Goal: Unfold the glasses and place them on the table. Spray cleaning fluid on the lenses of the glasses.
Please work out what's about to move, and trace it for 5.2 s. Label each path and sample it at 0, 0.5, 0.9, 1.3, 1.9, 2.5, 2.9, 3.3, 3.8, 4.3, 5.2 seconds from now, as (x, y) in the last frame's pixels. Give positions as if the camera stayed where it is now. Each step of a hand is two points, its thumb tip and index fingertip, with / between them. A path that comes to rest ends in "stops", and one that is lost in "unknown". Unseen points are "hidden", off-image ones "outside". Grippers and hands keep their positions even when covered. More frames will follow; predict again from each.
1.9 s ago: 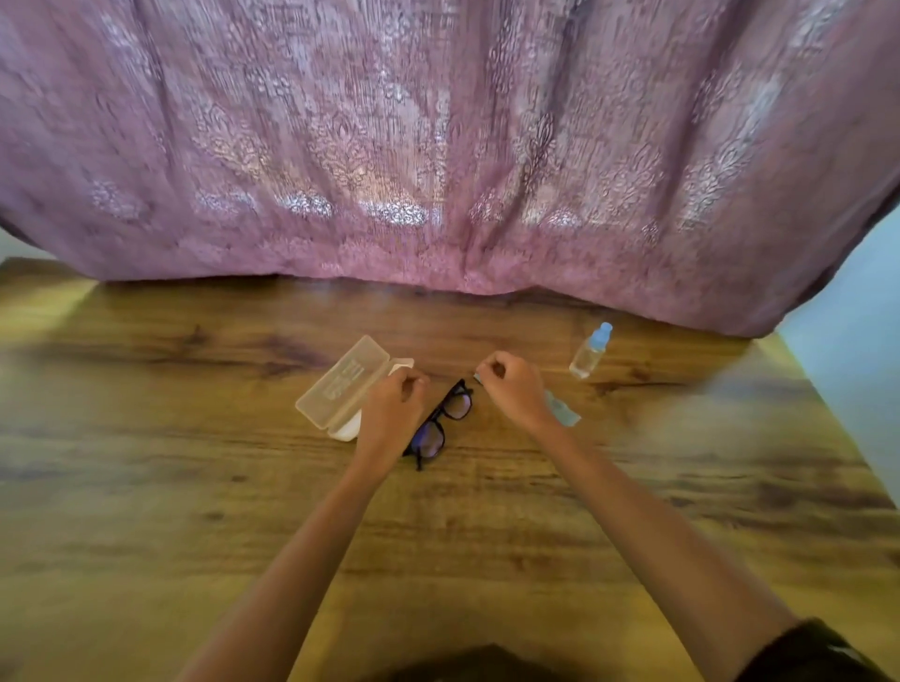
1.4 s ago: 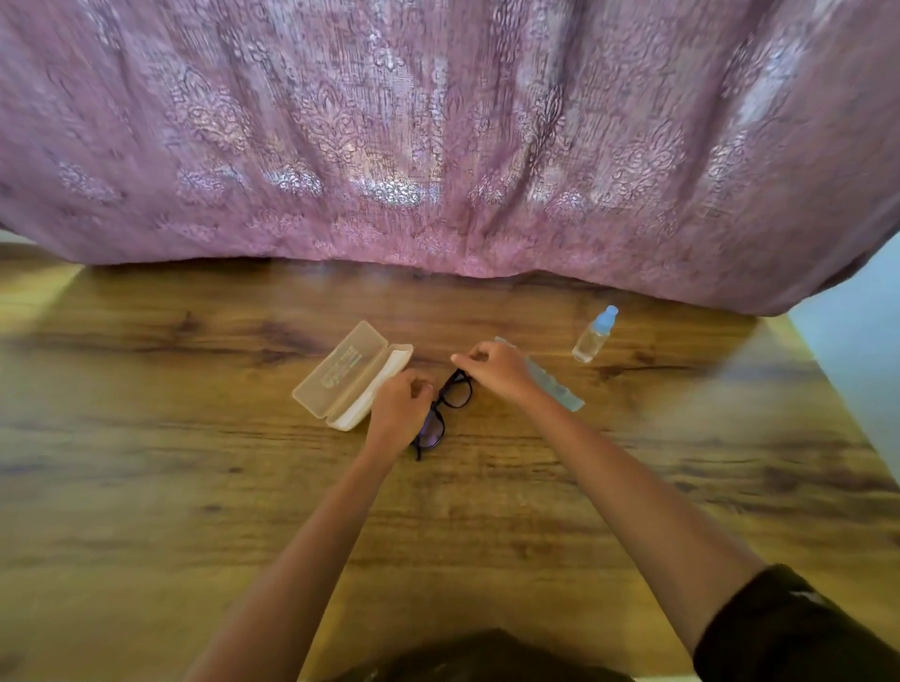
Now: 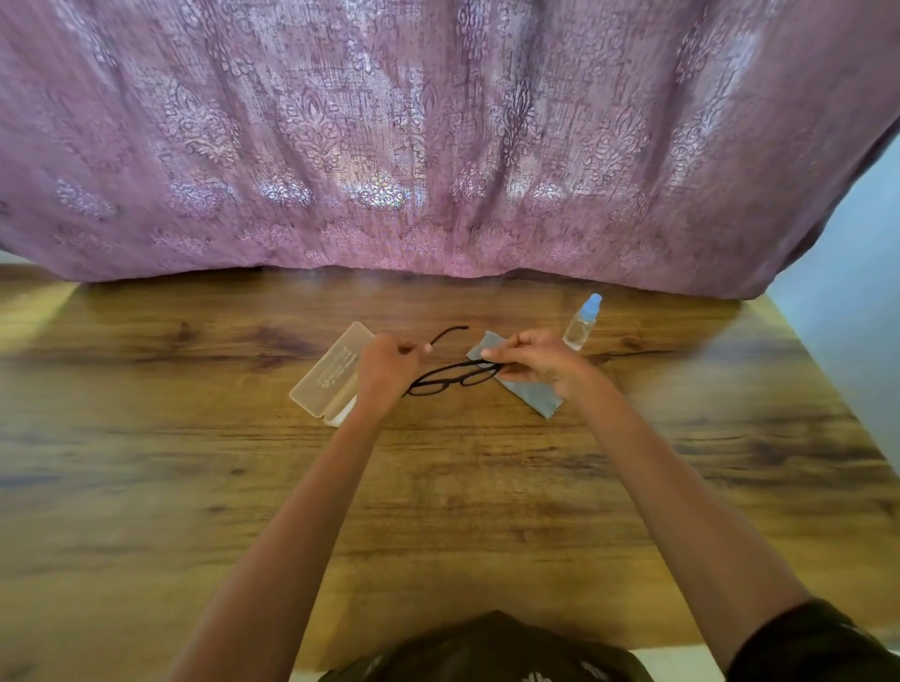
black-framed glasses: (453, 378) (446, 382) (454, 363) (469, 328) (497, 276) (499, 272) (495, 274) (500, 279) (496, 283) (488, 294) (485, 292)
small clear spray bottle with blue top: (582, 322) (582, 322) (582, 322) (582, 322) (582, 322) (587, 311) (553, 293) (487, 303) (480, 316) (537, 292) (534, 296)
left hand: (426, 341)/(423, 345) (394, 329)/(390, 328) (394, 323)/(393, 312) (403, 329)/(422, 305) (434, 290)/(439, 274) (434, 293)/(438, 274) (434, 297)/(440, 277) (433, 304)/(438, 286) (432, 306)/(438, 290) (420, 313)/(427, 293) (418, 313)/(423, 296)
right hand: (482, 357)/(495, 355) (475, 371)/(480, 374) (495, 329)/(498, 336) (507, 308)/(519, 315) (561, 295)/(566, 293) (576, 321)/(600, 290) (545, 310)/(552, 275) (471, 331)/(469, 282) (464, 343)/(459, 294) (522, 317)/(522, 270) (509, 326)/(518, 285)

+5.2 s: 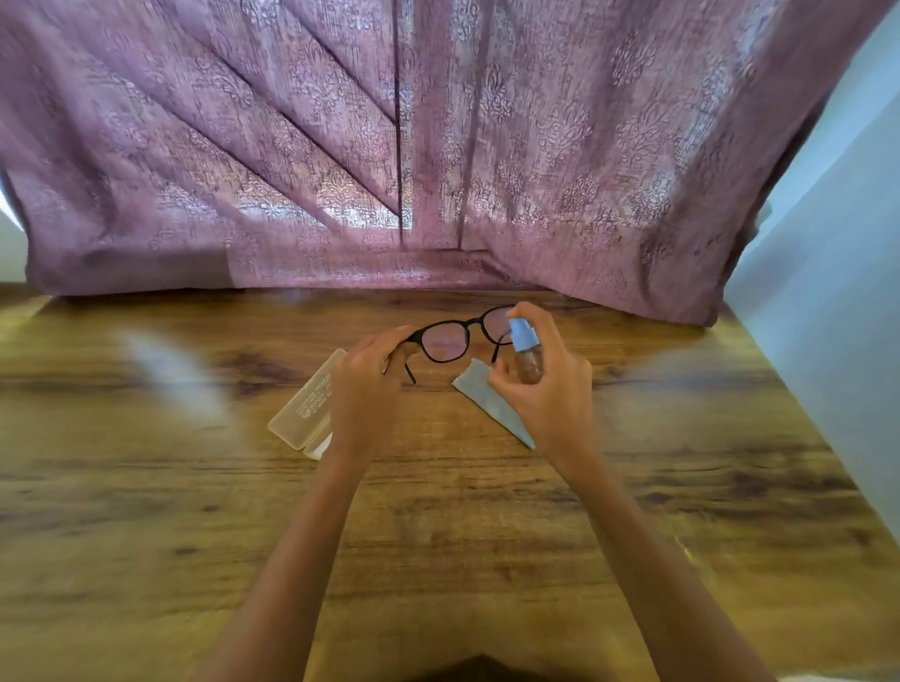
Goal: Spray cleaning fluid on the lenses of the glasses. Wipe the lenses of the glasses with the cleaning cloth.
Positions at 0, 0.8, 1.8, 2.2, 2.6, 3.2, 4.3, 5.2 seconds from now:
black-framed glasses: (472, 328) (475, 331) (480, 334) (479, 333) (493, 336) (486, 321) (494, 314) (489, 312)
small clear spray bottle with blue top: (526, 350) (577, 363) (578, 382) stops
gray cleaning cloth: (494, 401) (494, 401) (507, 404) (504, 415) (486, 390) (500, 380) (473, 377) (463, 362)
left hand: (404, 346)/(410, 328) (405, 347)/(410, 328) (411, 352)/(416, 333) (411, 351)/(416, 334) (428, 357)/(435, 337) (436, 332)/(441, 356) (438, 330)/(453, 350) (435, 323)/(452, 341)
right hand: (497, 361)/(506, 321) (558, 370)/(568, 361) (526, 416)/(543, 413) (508, 390)/(512, 397) (485, 356)/(490, 351) (490, 344)/(495, 332) (465, 337)/(463, 323) (467, 333)/(466, 317)

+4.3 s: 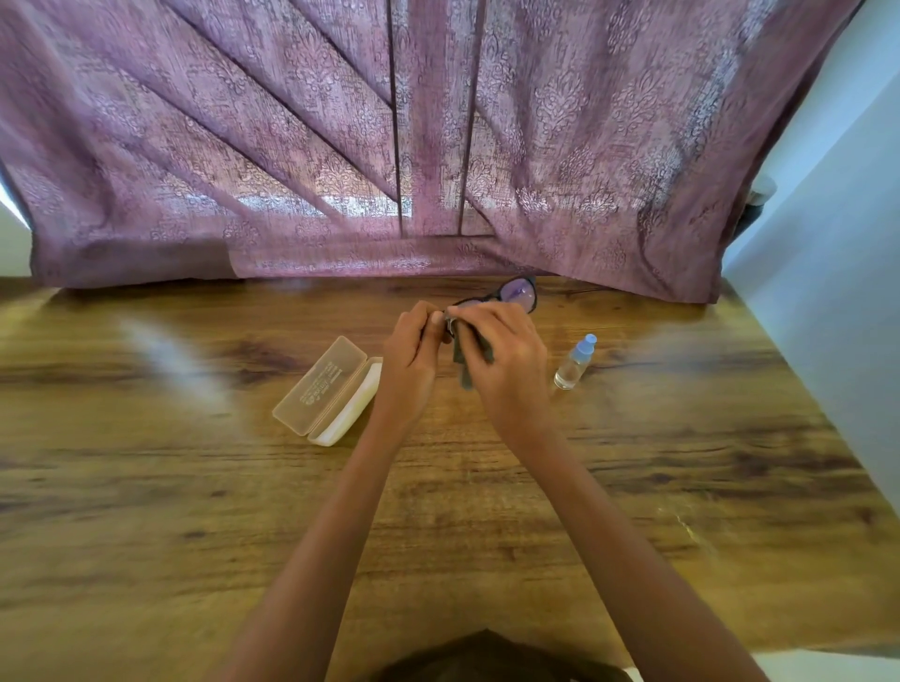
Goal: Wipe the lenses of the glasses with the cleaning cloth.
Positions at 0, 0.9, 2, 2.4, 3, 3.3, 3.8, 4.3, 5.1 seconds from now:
black-framed glasses: (492, 297) (488, 294) (474, 289) (473, 288) (483, 292) (480, 297) (470, 295) (474, 297) (457, 291)
gray cleaning cloth: (467, 352) (458, 337) (449, 347) (444, 345) (449, 354) (435, 328) (439, 356) stops
left hand: (437, 313)/(452, 333) (434, 306)/(451, 324) (418, 300)/(430, 323) (416, 300)/(431, 322) (421, 308)/(440, 323) (423, 310)/(442, 324) (412, 309)/(427, 328) (419, 316)/(434, 331) (402, 307)/(419, 326)
right hand: (464, 320)/(461, 306) (466, 316)/(464, 300) (457, 331)/(453, 310) (448, 326)/(445, 311) (455, 316)/(454, 301) (452, 325)/(447, 312) (450, 341)/(449, 326) (440, 325)/(439, 311) (456, 327)/(455, 314)

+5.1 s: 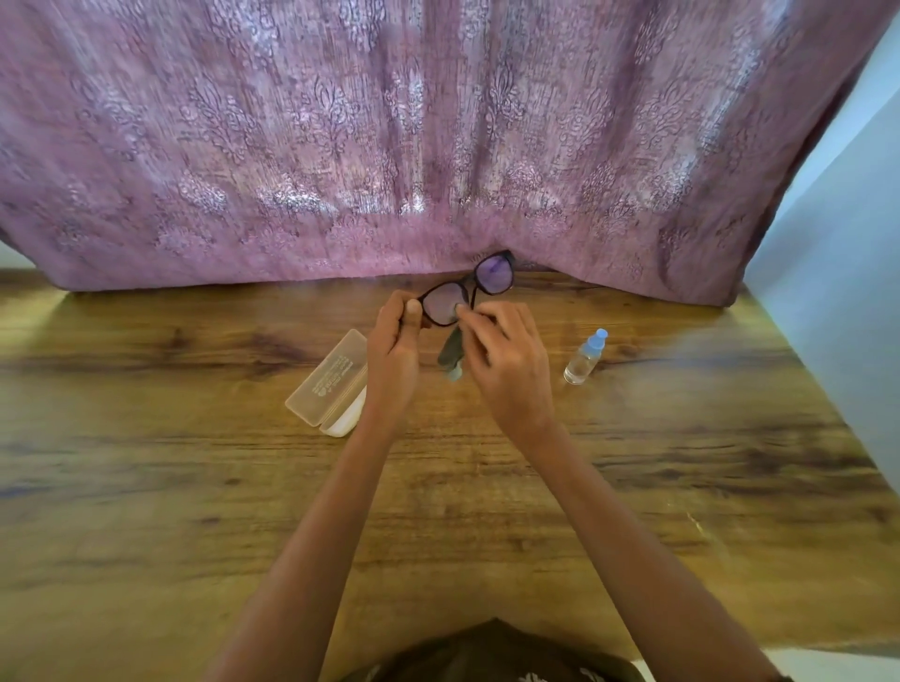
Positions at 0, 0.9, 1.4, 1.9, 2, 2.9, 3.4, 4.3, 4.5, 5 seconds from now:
black-framed glasses: (470, 284) (487, 291) (491, 291) (478, 292) (475, 290) (468, 336) (475, 330) stops
gray cleaning cloth: (453, 350) (458, 349) (449, 318) (449, 358) (441, 359) (509, 357) (513, 368) (488, 381) (493, 366) (493, 365)
left hand: (416, 299)/(432, 318) (433, 310)/(446, 327) (436, 309)/(455, 321) (426, 309)/(439, 330) (425, 311)/(437, 333) (449, 326)/(462, 348) (472, 324)/(475, 347) (474, 325)/(475, 349) (471, 323)/(469, 348) (469, 320)/(469, 345)
right hand: (469, 320)/(468, 307) (458, 315)/(459, 306) (459, 310)/(459, 301) (458, 335)/(459, 325) (451, 336)/(452, 327) (516, 326)/(518, 317) (510, 325)/(519, 314) (500, 333)/(498, 319) (519, 313)/(517, 300) (515, 309)/(514, 297)

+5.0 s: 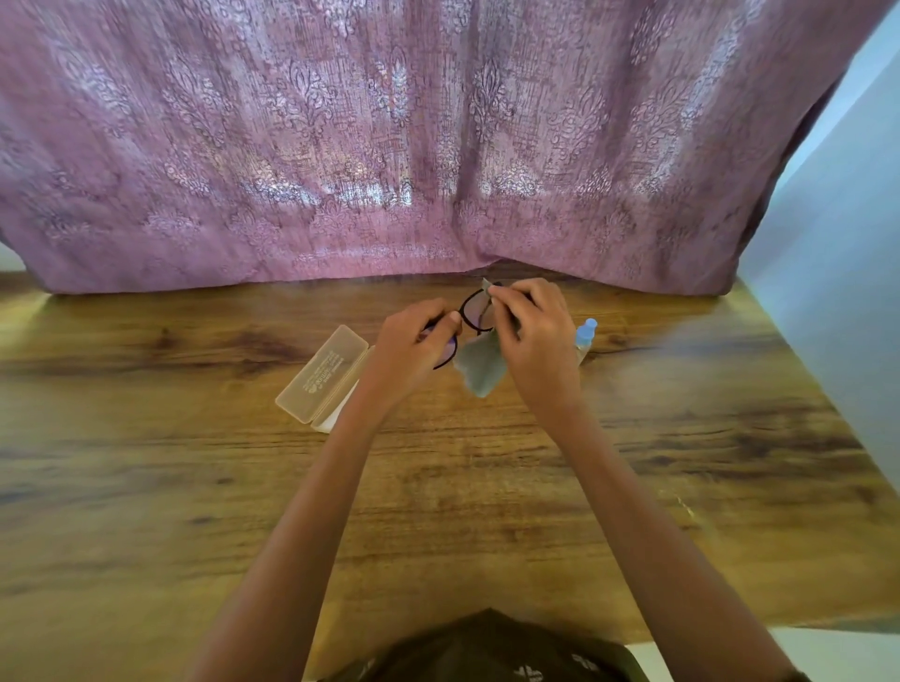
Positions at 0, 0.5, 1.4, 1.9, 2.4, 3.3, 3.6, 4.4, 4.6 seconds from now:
gray cleaning cloth: (482, 357) (483, 358) (470, 360) (476, 345) (493, 327) (487, 355) (475, 356) (497, 359) (490, 364)
left hand: (457, 313)/(456, 338) (455, 313)/(453, 338) (451, 315)/(458, 331) (443, 310)/(446, 336) (446, 308)/(449, 335) (449, 317)/(442, 344) (451, 317)/(456, 339) (447, 315)/(437, 344) (451, 317)/(453, 342)
right hand: (503, 300)/(501, 288) (505, 304)/(502, 290) (477, 318)/(469, 304) (489, 327)/(482, 314) (484, 327)/(476, 311) (503, 304)/(496, 293) (483, 310)/(476, 305) (506, 317)/(500, 307) (484, 332)/(475, 320)

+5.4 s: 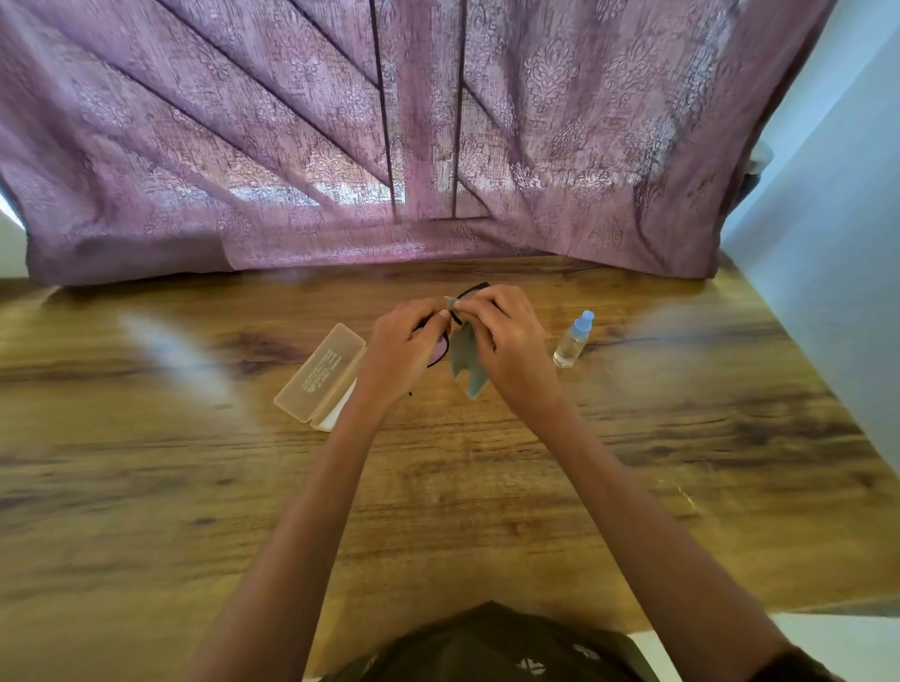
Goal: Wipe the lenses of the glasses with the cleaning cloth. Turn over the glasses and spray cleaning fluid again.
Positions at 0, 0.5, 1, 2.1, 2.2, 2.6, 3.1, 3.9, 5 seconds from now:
black-framed glasses: (453, 315) (449, 321) (441, 305) (436, 310) (442, 306) (440, 306) (450, 295) (475, 304) (472, 309)
small clear spray bottle with blue top: (574, 339) (574, 339) (574, 339) (574, 339) (574, 339) (575, 337) (576, 335) (465, 344) (511, 322)
gray cleaning cloth: (467, 357) (468, 358) (507, 371) (509, 383) stops
left hand: (441, 311)/(444, 333) (437, 312)/(433, 337) (430, 302)/(438, 322) (421, 306)/(415, 299) (424, 302)/(420, 299) (401, 300)/(398, 304) (405, 297)/(398, 301) (407, 329)/(419, 312) (409, 328)/(419, 312)
right hand: (471, 310)/(463, 305) (476, 328)/(468, 315) (517, 357)/(505, 351) (432, 300)/(431, 303) (436, 293)/(436, 299) (531, 309)/(536, 307) (564, 334)/(593, 306) (454, 361)/(452, 312) (477, 329)/(500, 284)

